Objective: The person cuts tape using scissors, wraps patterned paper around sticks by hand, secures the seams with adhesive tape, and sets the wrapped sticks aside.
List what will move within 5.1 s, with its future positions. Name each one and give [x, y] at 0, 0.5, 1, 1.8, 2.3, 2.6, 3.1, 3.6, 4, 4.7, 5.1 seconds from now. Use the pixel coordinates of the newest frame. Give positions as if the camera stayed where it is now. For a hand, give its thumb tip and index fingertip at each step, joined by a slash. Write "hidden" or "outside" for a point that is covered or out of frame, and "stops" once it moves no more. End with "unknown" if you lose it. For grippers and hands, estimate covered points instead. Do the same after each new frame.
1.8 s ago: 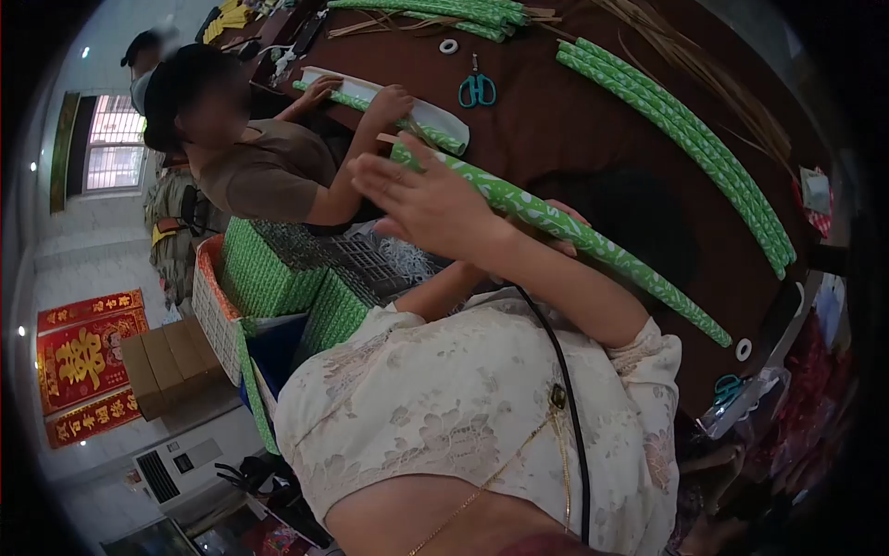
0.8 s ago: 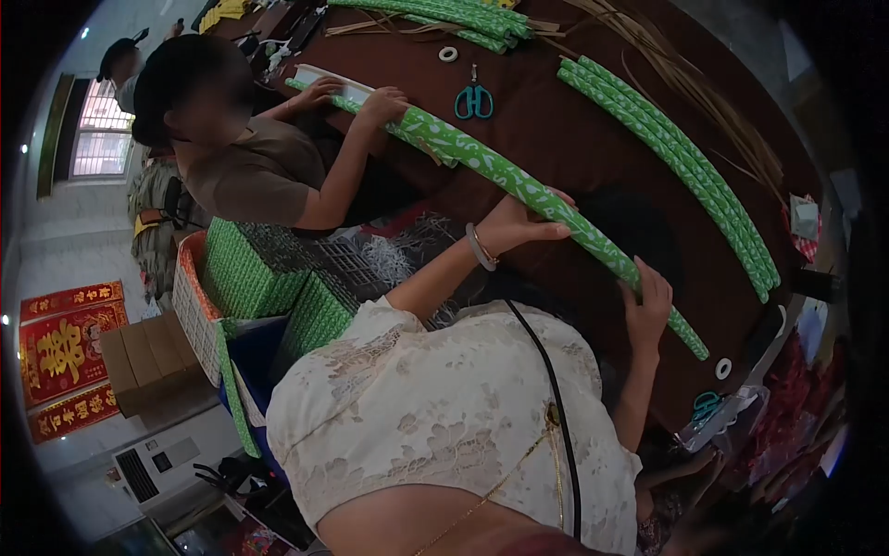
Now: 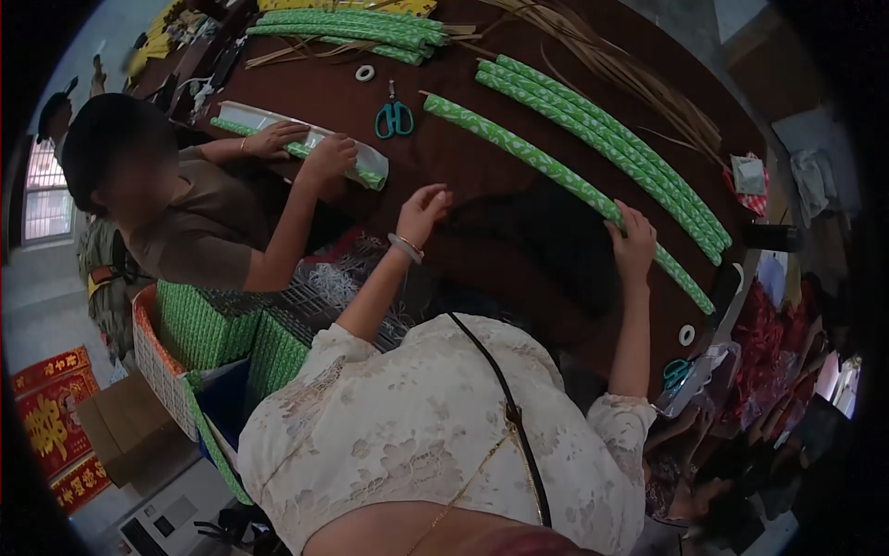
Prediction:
green paper-wrapped stick: [572, 182] [600, 153] [526, 132] stops
left hand: [438, 193]/[441, 185] [451, 233]/[446, 208] [451, 235]/[446, 211] [445, 242]/[452, 218] [434, 258]/[438, 235] [367, 320]/[367, 306] [367, 415]/[375, 424] [370, 414]/[380, 421] [382, 405]/[390, 417] [366, 413]/[375, 415] [367, 398]/[378, 406]
right hand: [612, 223]/[619, 203] [623, 186]/[622, 167] [584, 228]/[603, 207] [483, 253]/[491, 223] [393, 238]/[389, 206] [402, 235]/[393, 206] [411, 229]/[398, 201] [421, 225]/[407, 194] [404, 235]/[396, 200] unknown

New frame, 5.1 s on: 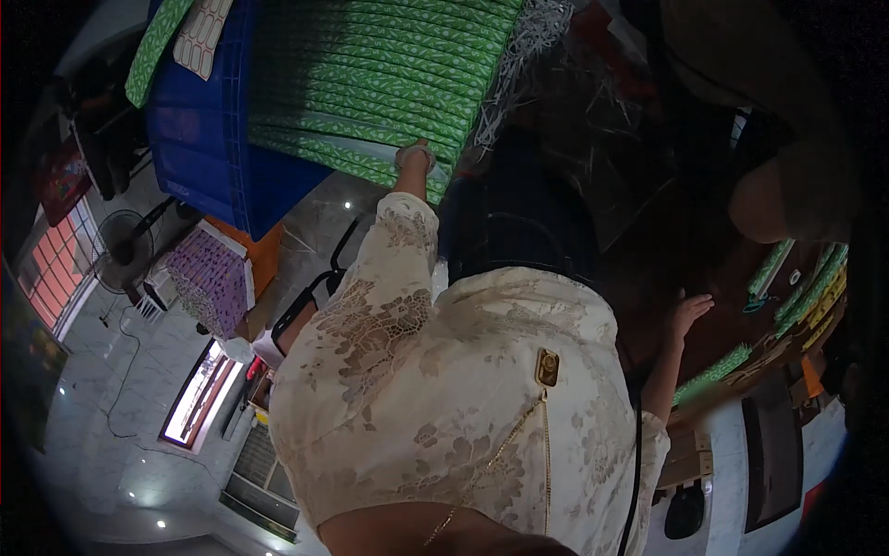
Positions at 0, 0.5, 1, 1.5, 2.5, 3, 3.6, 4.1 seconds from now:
curled green patterned paper sheet: [364, 149] [382, 117] [441, 133] [442, 142] [678, 368] [669, 458] [694, 423] [710, 402]
left hand: [427, 140]/[416, 150] [438, 116]/[439, 118] [524, 135]/[524, 127] [520, 143]/[519, 136] [669, 330]/[681, 310] [681, 477]/[683, 472] [695, 432]/[698, 420] [690, 425]/[694, 410]

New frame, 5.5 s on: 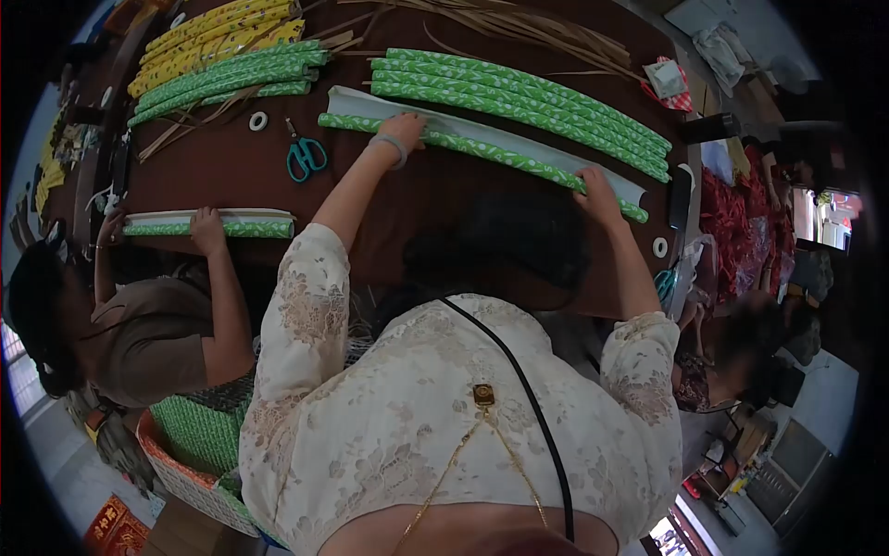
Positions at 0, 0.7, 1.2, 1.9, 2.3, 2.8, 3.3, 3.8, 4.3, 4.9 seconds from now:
curled green patterned paper sheet: [489, 143] [500, 155] [506, 156] [489, 155] [488, 154] [477, 150] [478, 149] [478, 149] [494, 156] [501, 157]
left hand: [422, 145]/[422, 125] [419, 150]/[422, 137] [422, 154]/[425, 139] [425, 158]/[423, 140] [383, 134]/[371, 122] [348, 111]/[344, 102] [349, 115]/[338, 109] [339, 105]/[334, 105] [361, 105]/[357, 97] [374, 110]/[364, 106]

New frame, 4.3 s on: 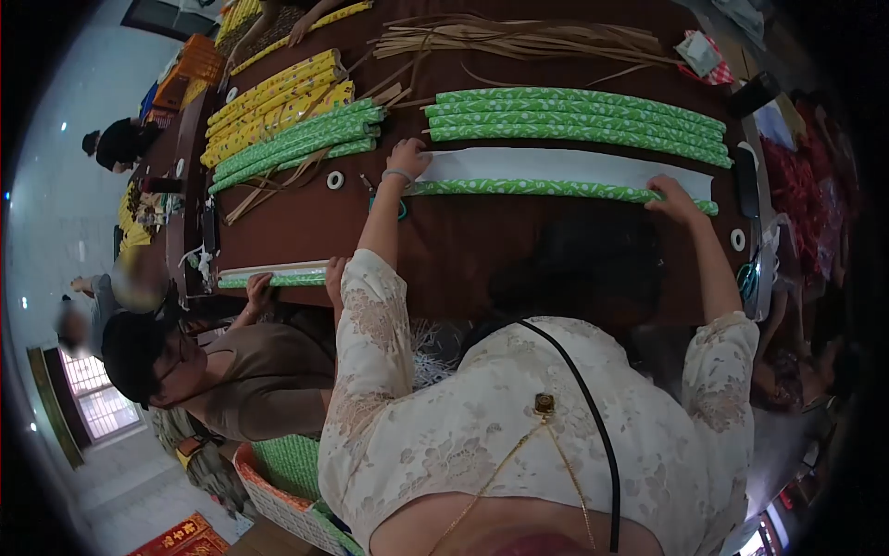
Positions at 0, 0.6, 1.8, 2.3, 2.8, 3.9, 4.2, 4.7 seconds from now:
left hand: [426, 153]/[420, 146] [438, 155]/[429, 153] [454, 154]/[447, 151] [460, 154]/[452, 152] [464, 152]/[451, 152] [394, 132]/[385, 131] [382, 294]/[382, 222] [300, 438]/[300, 446]

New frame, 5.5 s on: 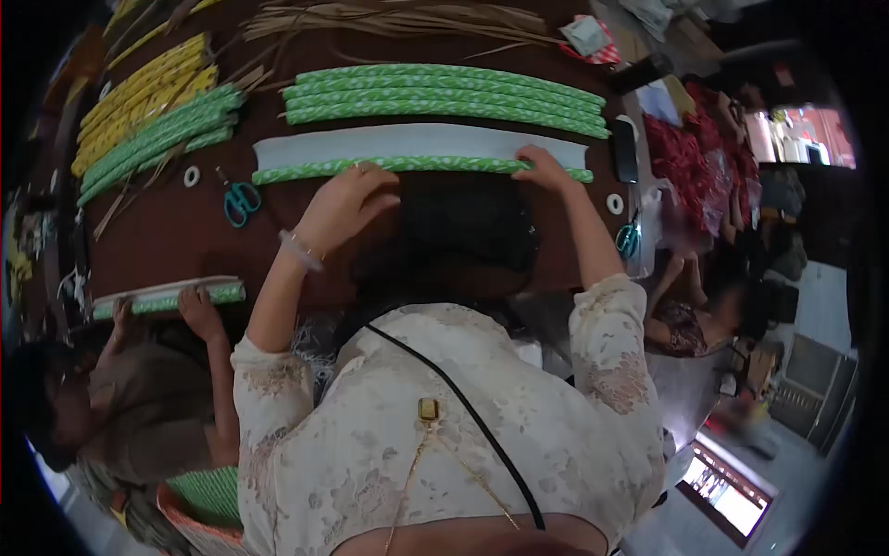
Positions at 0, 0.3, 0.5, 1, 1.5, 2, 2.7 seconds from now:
curled green patterned paper sheet: [424, 153] [412, 153] [413, 153] [431, 167] [445, 167] [448, 170] [456, 170]
left hand: [382, 208]/[383, 188] [333, 174]/[333, 155] [335, 177]/[335, 161] [358, 188]/[361, 174] stops
right hand: [516, 177]/[519, 159] [516, 175]/[517, 156] [517, 175]/[518, 159] [540, 189]/[540, 173] [539, 190]/[542, 175] [537, 195]/[539, 175] [577, 199]/[583, 180]

